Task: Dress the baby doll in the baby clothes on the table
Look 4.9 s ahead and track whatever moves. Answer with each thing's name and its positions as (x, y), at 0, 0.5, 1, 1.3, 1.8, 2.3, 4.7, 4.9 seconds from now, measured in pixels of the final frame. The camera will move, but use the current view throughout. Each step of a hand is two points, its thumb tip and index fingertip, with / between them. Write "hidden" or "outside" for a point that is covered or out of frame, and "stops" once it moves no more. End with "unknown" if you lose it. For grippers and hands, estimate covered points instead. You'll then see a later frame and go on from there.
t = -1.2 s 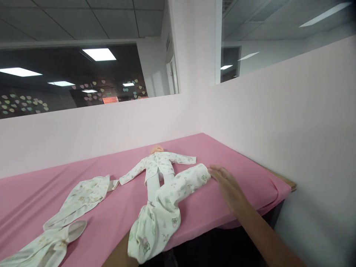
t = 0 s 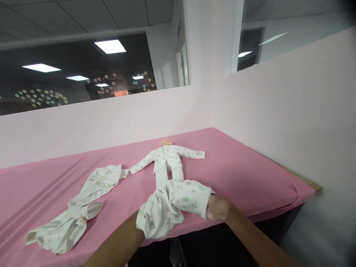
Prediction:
white baby pants with green print: hidden (174, 206) (184, 196) (181, 206) (189, 206) (180, 216) (189, 203) (188, 201)

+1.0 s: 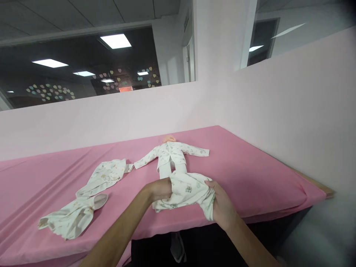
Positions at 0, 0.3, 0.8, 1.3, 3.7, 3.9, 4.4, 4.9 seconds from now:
white baby pants with green print: (188, 193) (184, 203) (193, 203) (184, 212) (193, 200) (191, 198) (185, 197) (188, 193)
right hand: (202, 182)/(195, 175) (189, 191)/(184, 184) (198, 190)/(193, 187) (187, 209)/(189, 208) (199, 180)/(193, 180) (204, 178)/(188, 183) (193, 179)/(186, 179) (201, 199)/(197, 194)

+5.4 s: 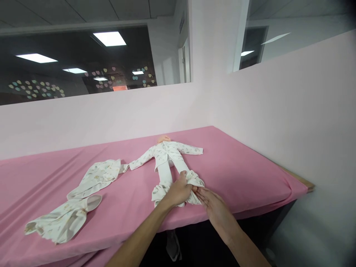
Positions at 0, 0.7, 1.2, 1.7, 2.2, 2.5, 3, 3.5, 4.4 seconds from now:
white baby pants with green print: (182, 188) (178, 188) (173, 187) (175, 188) (173, 181) (172, 182) (173, 181) (172, 178) (172, 178)
left hand: (190, 184)/(188, 172) (184, 177)/(186, 165) (178, 175)/(177, 165) (161, 193)/(160, 190) (156, 165)/(156, 166) (154, 168)/(156, 168) (152, 165)/(156, 160) (150, 151)/(150, 156) (156, 162)/(156, 163)
right hand: (201, 188)/(196, 186) (196, 188)/(195, 186) (191, 168)/(189, 165) (187, 173)/(186, 172) (188, 163)/(188, 163) (185, 164)/(185, 167) (182, 157)/(179, 157) (178, 142)/(177, 145) (180, 154)/(180, 151)

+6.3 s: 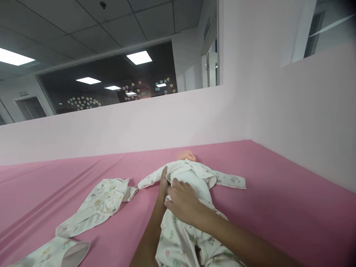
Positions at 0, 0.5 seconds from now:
right hand: (171, 200)/(171, 202) (175, 176)/(175, 180)

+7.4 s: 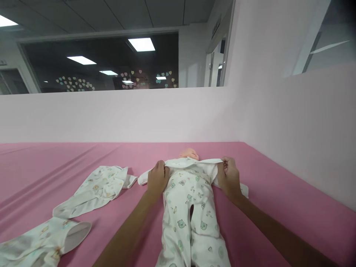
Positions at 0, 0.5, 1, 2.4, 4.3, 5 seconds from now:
white long-sleeved baby shirt: (189, 163) (189, 172) (190, 167) (189, 173) (188, 176) (189, 177)
left hand: (164, 168)/(165, 171) (162, 185)/(163, 186) (174, 178)/(172, 184) (185, 177)/(188, 180) stops
right hand: (221, 163)/(220, 163) (214, 189)/(220, 195) (211, 181)/(209, 184) (192, 157)/(191, 160) (192, 169)/(194, 172) (193, 163)/(196, 162)

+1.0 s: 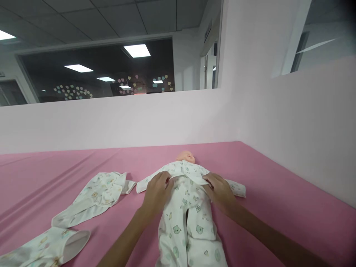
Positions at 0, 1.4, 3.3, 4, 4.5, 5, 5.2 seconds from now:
white long-sleeved baby shirt: (186, 170) (186, 175) (185, 178) stops
left hand: (170, 181)/(168, 187) (182, 180)/(185, 182) (181, 182)/(183, 184) (181, 183)/(184, 182) (181, 183)/(183, 185) (183, 186)/(184, 186) (182, 187)/(184, 186)
right hand: (206, 182)/(205, 186) (189, 160)/(188, 162) (189, 171)/(190, 174) (189, 165)/(192, 165) (187, 178)/(191, 180) (187, 181)/(190, 181) (189, 182)/(190, 182)

